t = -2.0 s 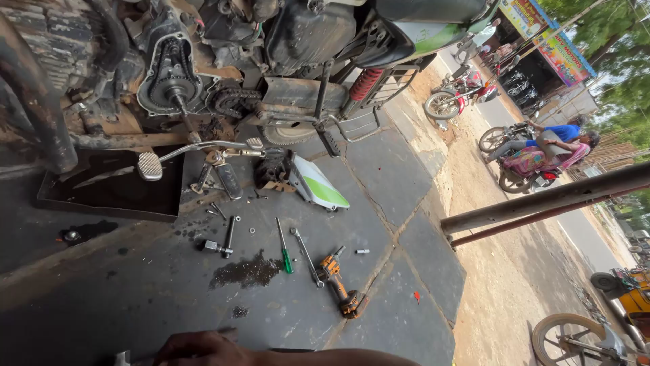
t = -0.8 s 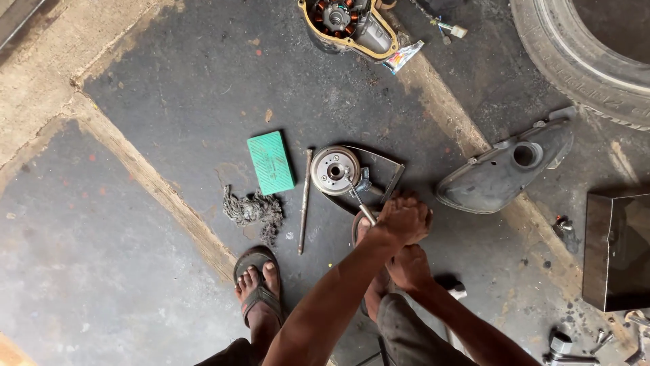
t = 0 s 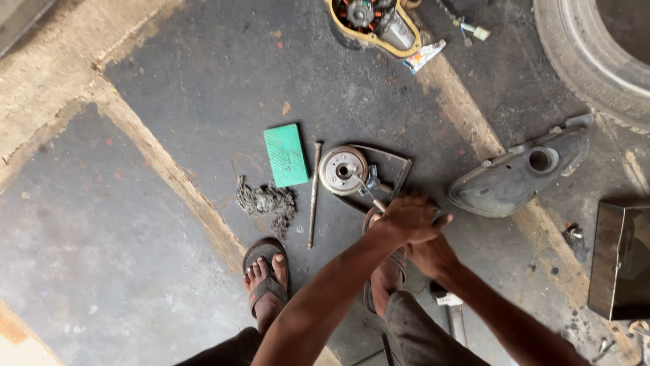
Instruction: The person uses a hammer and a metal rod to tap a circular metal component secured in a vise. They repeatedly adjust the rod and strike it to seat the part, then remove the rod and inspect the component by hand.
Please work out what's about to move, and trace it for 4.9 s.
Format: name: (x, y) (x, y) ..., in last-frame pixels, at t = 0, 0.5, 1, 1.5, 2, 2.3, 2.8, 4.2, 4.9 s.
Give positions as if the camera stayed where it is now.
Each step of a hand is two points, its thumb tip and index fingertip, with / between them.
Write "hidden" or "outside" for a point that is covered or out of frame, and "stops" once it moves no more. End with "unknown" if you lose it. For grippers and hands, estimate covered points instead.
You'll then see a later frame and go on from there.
round metal flywheel rotor: (343, 170) (347, 171) (347, 177) (346, 176) (334, 182) (334, 182) (334, 182) (338, 179) (329, 179)
long metal rod with hex head: (314, 195) (314, 195) (314, 195) (314, 195) (314, 195) (314, 195) (314, 195) (314, 195) (301, 187)
silver socket extension bar: (384, 208) (387, 214) (396, 212) (393, 208) hidden hidden hidden (374, 212) (439, 234)
small hex key: (366, 188) (366, 192) (367, 194) (367, 192) (358, 190) (357, 196) (360, 197) (359, 196) (412, 213)
left hand: (433, 213)/(417, 210) (349, 158)/(346, 146) (343, 163)/(341, 147) (349, 171)/(341, 148) (432, 193)/(432, 182) (437, 193)/(436, 185) (456, 195)/(434, 193) (343, 191)/(319, 173) (305, 213)/(298, 201)
right hand: (405, 239)/(408, 236) (385, 222)/(397, 223) (393, 220)/(409, 217) (393, 222)/(406, 210) (390, 221)/(409, 220) (403, 219)/(412, 215) (404, 208)/(408, 212) (376, 221)/(377, 209) (428, 232)/(425, 217)

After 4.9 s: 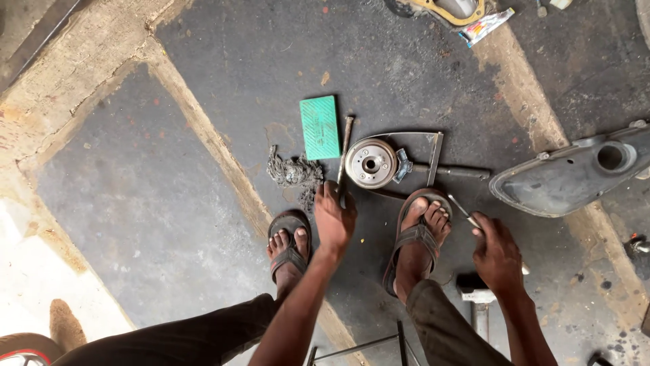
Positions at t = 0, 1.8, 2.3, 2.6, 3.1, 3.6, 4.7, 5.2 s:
long metal rod with hex head: (342, 168) (369, 138) (390, 158) (393, 151) (406, 151) (395, 150) (381, 142) (404, 142)
hammer: (480, 313) (480, 313) (550, 321) outside hidden outside hidden hidden
silver socket extension bar: (487, 234) (468, 276) stops
left hand: (343, 195)/(338, 182) (367, 147)/(394, 124) (400, 153)/(403, 144) (403, 148)/(404, 140) (398, 160)/(413, 130) (397, 163)/(414, 128) (398, 140)/(395, 135) (397, 154)/(419, 121)
right hand: (476, 230)/(474, 213) (467, 332)/(477, 317) (545, 290)/(552, 269) unknown

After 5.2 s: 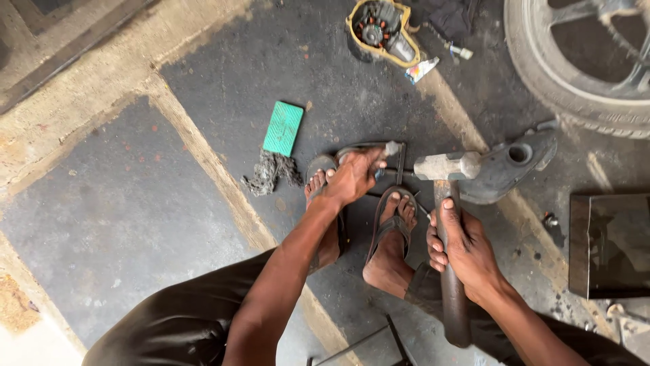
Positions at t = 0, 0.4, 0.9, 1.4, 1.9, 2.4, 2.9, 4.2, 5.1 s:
long metal rod with hex head: (381, 156) (387, 158) (350, 130) (349, 130) (364, 138) (352, 134) (352, 132) (360, 137) (336, 143)
hammer: (448, 206) (453, 180) (451, 212) (449, 208) (561, 230) (429, 189) (422, 205) (423, 162) (415, 206)
left hand: (370, 173)/(383, 147) (373, 183)/(388, 154) (364, 136)/(356, 137) (358, 135)/(351, 136) (360, 145)/(365, 130) (355, 135)/(357, 121) (358, 136)/(354, 135) (356, 142)/(362, 134) (343, 148)/(339, 147)
right hand: (445, 201)/(433, 228) (426, 208)/(418, 197) (426, 216)/(433, 229) (425, 215)/(431, 226) (442, 197)/(452, 219) (397, 199)/(409, 213) (395, 213)/(400, 222) (428, 155)/(404, 181) (419, 194)/(405, 220)

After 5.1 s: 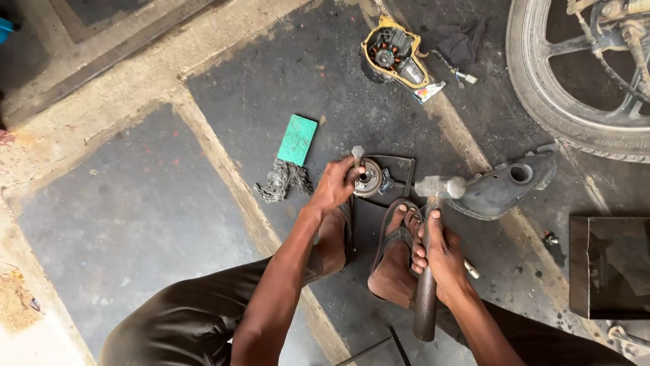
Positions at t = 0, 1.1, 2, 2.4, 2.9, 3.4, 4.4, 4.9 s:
long metal rod with hex head: (356, 162) (369, 176) (374, 169) (379, 169) (325, 146) (315, 193) (333, 167) (333, 167)
hammer: (433, 224) (420, 208) (430, 213) (455, 217) (495, 247) (468, 272) (467, 260) (467, 260)
silver socket extension bar: (469, 267) (469, 267) (469, 267) (469, 267) (469, 267) (469, 267) (453, 222) (427, 230)
small hex key: (433, 219) (433, 219) (433, 219) (433, 219) (433, 219) (433, 219) (390, 169) (370, 145)
left hand: (363, 167)/(359, 166) (365, 193)/(370, 174) (372, 176)/(372, 169) (374, 181)/(377, 172) (315, 169)/(305, 167) (293, 190)/(287, 197) (408, 224)/(409, 232) (343, 168)/(345, 163)
right hand: (437, 213)/(423, 238) (412, 207)/(413, 237) (431, 207)/(419, 236) (421, 236)/(418, 223) (496, 259)/(512, 266) (459, 274)/(470, 283) (440, 251)/(442, 241) (419, 252)/(422, 244)

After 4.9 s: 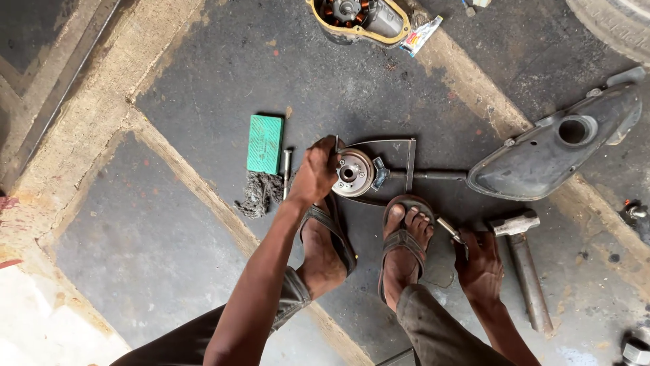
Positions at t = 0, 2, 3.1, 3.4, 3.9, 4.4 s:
silver socket extension bar: (453, 232) (474, 259) stops
small hex key: (336, 147) (361, 151) (355, 156) (369, 163) stops
left hand: (333, 156)/(338, 146) (340, 162)/(352, 147) (342, 170)/(355, 158) (343, 169)/(345, 162) (343, 173)/(335, 166) (353, 178)/(360, 177)

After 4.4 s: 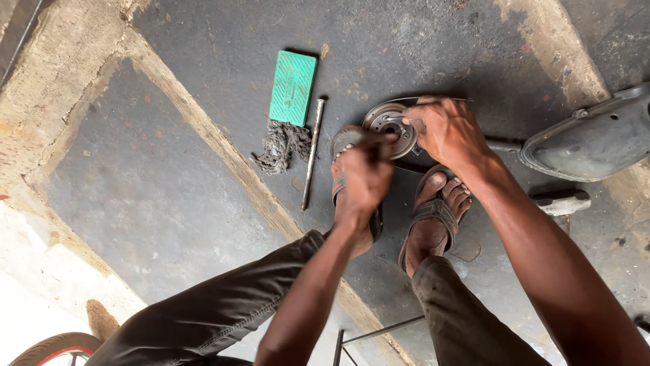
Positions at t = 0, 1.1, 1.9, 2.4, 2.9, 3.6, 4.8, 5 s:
round metal flywheel rotor: (390, 130) (390, 130) (390, 130) (390, 130) (387, 133) (394, 131) (396, 135) (401, 138)
hammer: (562, 211) (540, 227) (415, 151) (562, 269) (575, 263) stops
silver socket extension bar: (499, 234) (499, 234) (499, 234) (499, 234) (499, 234) (483, 125) (472, 108) (466, 112)
small hex key: (395, 120) (415, 130) (415, 130) (415, 130) (413, 116) (420, 120) (404, 126) (411, 131)
left hand: (383, 137)/(389, 136) (408, 126)/(422, 124) (411, 137)/(420, 126) (412, 126)/(409, 136) (389, 129)/(396, 114) (402, 132)/(404, 114) (414, 142)/(397, 111) (420, 156)/(396, 107)
right hand: (418, 128)/(406, 115) (536, 241)/(532, 239) (424, 161)/(441, 149) (543, 278)/(569, 273) (504, 247)/(528, 239) (508, 128)/(508, 123) (547, 44)/(526, 83) (537, 46)/(527, 85)

